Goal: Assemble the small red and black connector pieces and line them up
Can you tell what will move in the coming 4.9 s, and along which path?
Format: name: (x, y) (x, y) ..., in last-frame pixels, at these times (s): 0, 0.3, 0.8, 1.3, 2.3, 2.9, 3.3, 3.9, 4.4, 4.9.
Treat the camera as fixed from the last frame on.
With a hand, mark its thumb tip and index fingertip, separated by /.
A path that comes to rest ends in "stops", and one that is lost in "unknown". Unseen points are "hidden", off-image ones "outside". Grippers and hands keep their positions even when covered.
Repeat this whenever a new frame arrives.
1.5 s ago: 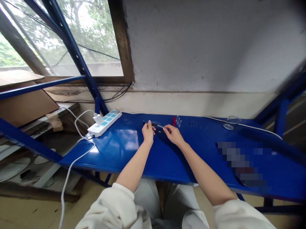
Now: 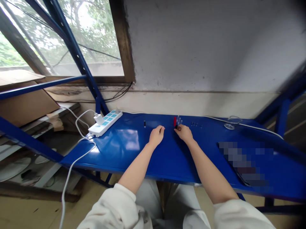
black connector piece: (145, 123) (145, 123) (145, 123) (145, 123) (148, 124) (160, 131) (160, 128) (162, 124) stops
left hand: (163, 128)/(166, 130) (164, 129)/(167, 131) (163, 129)/(165, 128) (148, 125)/(137, 121) (150, 121)/(151, 121) (161, 123)/(162, 122) (161, 123)/(161, 123) (163, 124)/(163, 122) (163, 123)/(163, 125) (160, 122)/(160, 129)
right hand: (175, 130)/(177, 131) (175, 129)/(176, 130) (174, 128)/(176, 130) (179, 129)/(181, 130) (176, 128)/(179, 132) (165, 125)/(165, 131) (167, 126)/(166, 128) (169, 124)/(168, 127) (169, 124)/(168, 129) (167, 126)/(166, 130)

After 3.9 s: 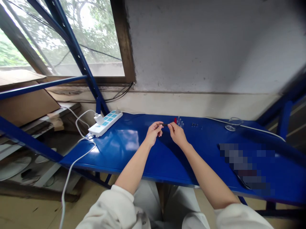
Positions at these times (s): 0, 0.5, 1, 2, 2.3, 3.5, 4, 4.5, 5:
black connector piece: (162, 125) (164, 125) (162, 126) (163, 123) (162, 125) (176, 128) (170, 127) (163, 125) (163, 127)
left hand: (163, 125)/(163, 123) (163, 124)/(163, 125) (160, 123)/(160, 130) (160, 122)/(162, 124) (159, 123)/(160, 124) (178, 133)/(176, 134) (177, 133)/(179, 129) (165, 126)/(165, 125) (165, 128)/(165, 126)
right hand: (169, 125)/(168, 128) (170, 125)/(169, 130) (167, 127)/(166, 131) (169, 126)/(167, 126) (167, 128)/(166, 128) (182, 134)/(183, 134) (182, 133)/(183, 134) (178, 130)/(179, 131) (171, 133)/(173, 133)

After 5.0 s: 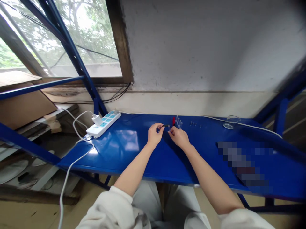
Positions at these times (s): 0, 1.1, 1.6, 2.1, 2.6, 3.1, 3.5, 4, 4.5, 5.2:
black connector piece: (162, 127) (166, 127) (165, 128) (164, 129) (147, 123) (144, 124) stops
left hand: (163, 127)/(163, 126) (165, 128)/(167, 126) (164, 127)/(164, 125) (165, 127)/(165, 126) (150, 124)/(149, 126) (145, 127)/(144, 127) (147, 125)/(140, 121) (174, 133)/(176, 124) (171, 127)/(170, 127) (169, 125)/(169, 124)
right hand: (170, 132)/(172, 133) (171, 131)/(171, 130) (169, 131)/(169, 130) (167, 131)/(168, 131) (169, 130)/(168, 129) (182, 128)/(184, 129) (182, 133)/(185, 133) (180, 131)/(182, 130) (180, 129)/(181, 129) (175, 131)/(175, 132)

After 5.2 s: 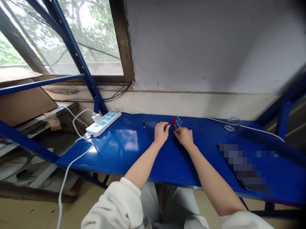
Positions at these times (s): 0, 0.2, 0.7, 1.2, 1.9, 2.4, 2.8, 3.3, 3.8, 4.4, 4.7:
black connector piece: (168, 126) (168, 126) (175, 128) (175, 128) (156, 125) (147, 124) stops
red connector piece: (175, 123) (175, 123) (175, 123) (175, 123) (175, 123) (175, 123) (175, 123) (175, 123) (171, 127) (169, 127) (168, 126)
left hand: (169, 125)/(170, 125) (170, 125)/(170, 124) (174, 128)/(176, 124) (174, 128)/(175, 127) (138, 120)/(141, 123) (136, 122)/(138, 124) (138, 122)/(141, 124) (173, 131)/(176, 120) (170, 127)/(170, 127) (167, 128)/(167, 128) (166, 128)/(166, 127)
right hand: (176, 132)/(175, 133) (176, 132)/(176, 133) (176, 131)/(177, 132) (176, 131)/(176, 133) (156, 128)/(157, 130) (148, 127)/(148, 127) (155, 129)/(156, 128) (180, 129)/(182, 128) (179, 128)/(181, 128) (179, 127)/(180, 128) (175, 130)/(175, 131)

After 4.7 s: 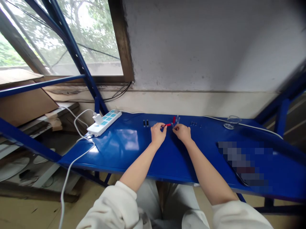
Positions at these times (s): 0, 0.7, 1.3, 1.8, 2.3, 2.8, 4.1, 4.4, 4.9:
red connector piece: (168, 125) (171, 126) (169, 128) (156, 117) (152, 123) stops
red connector piece: (174, 120) (174, 120) (174, 120) (174, 120) (174, 120) (174, 120) (174, 121) (170, 123) (165, 125)
left hand: (166, 127)/(166, 126) (168, 129)/(170, 123) (167, 128)/(168, 127) (156, 114)/(156, 115) (152, 120)/(152, 120) (151, 120)/(150, 120) (173, 122)/(174, 121) (170, 123)/(171, 123) (164, 125)/(163, 125)
right hand: (175, 129)/(175, 130) (173, 128)/(173, 129) (172, 129)/(171, 131) (170, 127)/(169, 124) (171, 127)/(169, 125) (171, 127)/(169, 126) (176, 128)/(177, 124) stops

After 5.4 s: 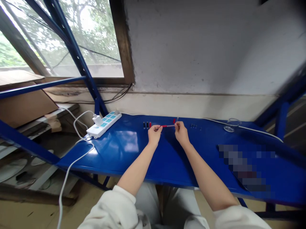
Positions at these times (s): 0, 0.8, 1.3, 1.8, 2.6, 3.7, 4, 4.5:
red connector piece: (164, 126) (169, 126) (169, 128) (166, 119) (154, 125) stops
left hand: (162, 127)/(161, 127) (167, 129)/(166, 126) (167, 129)/(167, 128) (164, 118)/(165, 118) (152, 121)/(154, 123) (166, 128)/(168, 127) (168, 133)/(170, 133) (167, 131)/(167, 127)
right hand: (177, 125)/(175, 124) (175, 124)/(174, 125) (172, 131)/(170, 123) (172, 131)/(171, 121) (173, 130)/(171, 123) (179, 129)/(176, 125) (179, 125)/(180, 123) (170, 122)/(171, 124)

